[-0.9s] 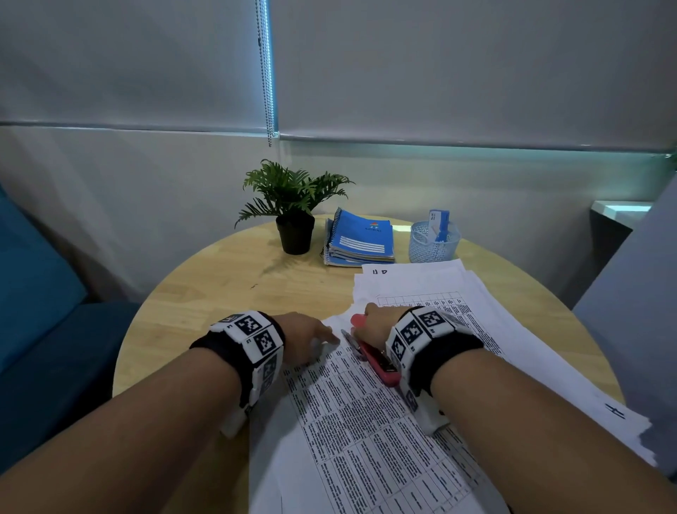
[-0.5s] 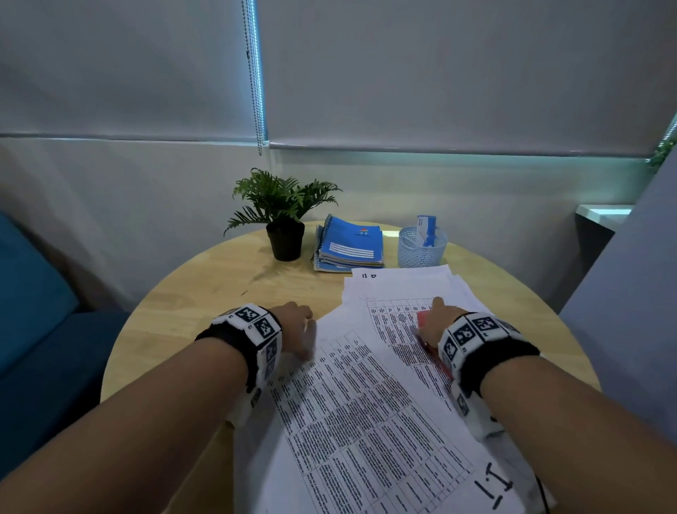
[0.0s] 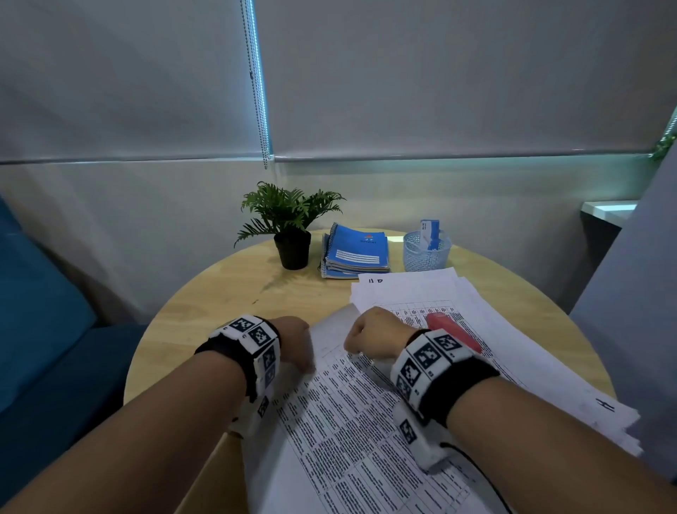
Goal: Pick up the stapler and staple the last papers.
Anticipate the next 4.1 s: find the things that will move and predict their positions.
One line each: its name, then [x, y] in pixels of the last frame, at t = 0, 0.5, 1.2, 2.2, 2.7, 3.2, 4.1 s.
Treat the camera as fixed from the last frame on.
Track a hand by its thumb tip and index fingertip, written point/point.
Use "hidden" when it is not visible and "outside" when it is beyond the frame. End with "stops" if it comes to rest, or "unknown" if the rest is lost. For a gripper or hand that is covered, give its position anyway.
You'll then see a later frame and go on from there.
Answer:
printed sheets marked IT: [354, 429] [335, 415] [344, 408] hidden hidden [307, 395] [333, 258]
left hand: [316, 366]/[303, 341] [308, 318]/[290, 320] [306, 312]/[293, 319] unknown
right hand: [350, 345]/[354, 345] [327, 328]/[334, 332] [354, 284]/[350, 288] unknown

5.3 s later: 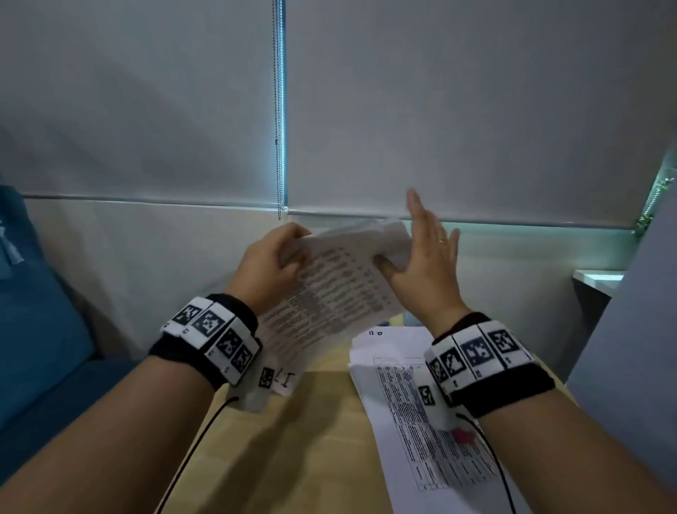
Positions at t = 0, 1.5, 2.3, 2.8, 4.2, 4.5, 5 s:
red stapler: [462, 436] hidden hidden hidden [429, 321] [425, 322] [423, 324]
printed sheets marked IT: [326, 297] [326, 339] [318, 375] [336, 415] [318, 423] [321, 426] [320, 433]
left hand: [303, 249]/[309, 241] [247, 324]/[239, 319] [237, 347]/[221, 329] [357, 332]/[363, 321] [359, 334]/[378, 318] [362, 336]/[381, 319] [366, 342]/[384, 322]
right hand: [377, 252]/[403, 196] [405, 328]/[408, 317] [395, 359]/[397, 348] [395, 360]/[397, 358] [406, 298]/[434, 308] [415, 293]/[425, 310] [418, 298]/[416, 310]

